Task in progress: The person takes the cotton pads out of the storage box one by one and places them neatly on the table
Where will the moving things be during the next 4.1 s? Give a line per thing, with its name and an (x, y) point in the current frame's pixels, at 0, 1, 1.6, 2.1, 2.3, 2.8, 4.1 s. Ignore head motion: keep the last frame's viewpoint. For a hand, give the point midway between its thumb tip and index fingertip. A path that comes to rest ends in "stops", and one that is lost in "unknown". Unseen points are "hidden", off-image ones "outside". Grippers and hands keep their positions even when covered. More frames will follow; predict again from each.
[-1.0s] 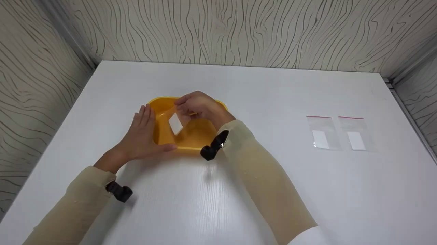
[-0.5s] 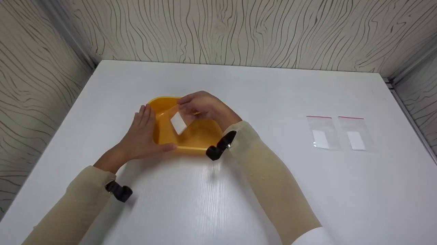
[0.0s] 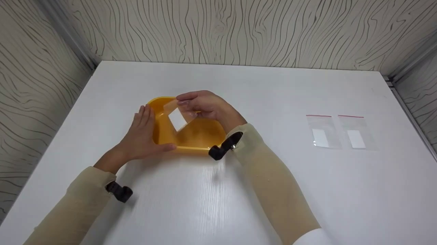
clear zip bag with white cotton pad: (180, 115) (191, 105) (199, 105) (205, 105) (209, 105) (221, 107) (259, 114)
right hand: (184, 109) (197, 100) (206, 101) (213, 101) (217, 101) (228, 103) (267, 111)

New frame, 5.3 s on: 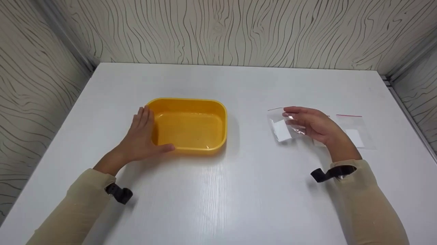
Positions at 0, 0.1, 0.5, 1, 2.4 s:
right hand: (293, 119) (294, 121) (296, 125) (297, 130) (297, 134)

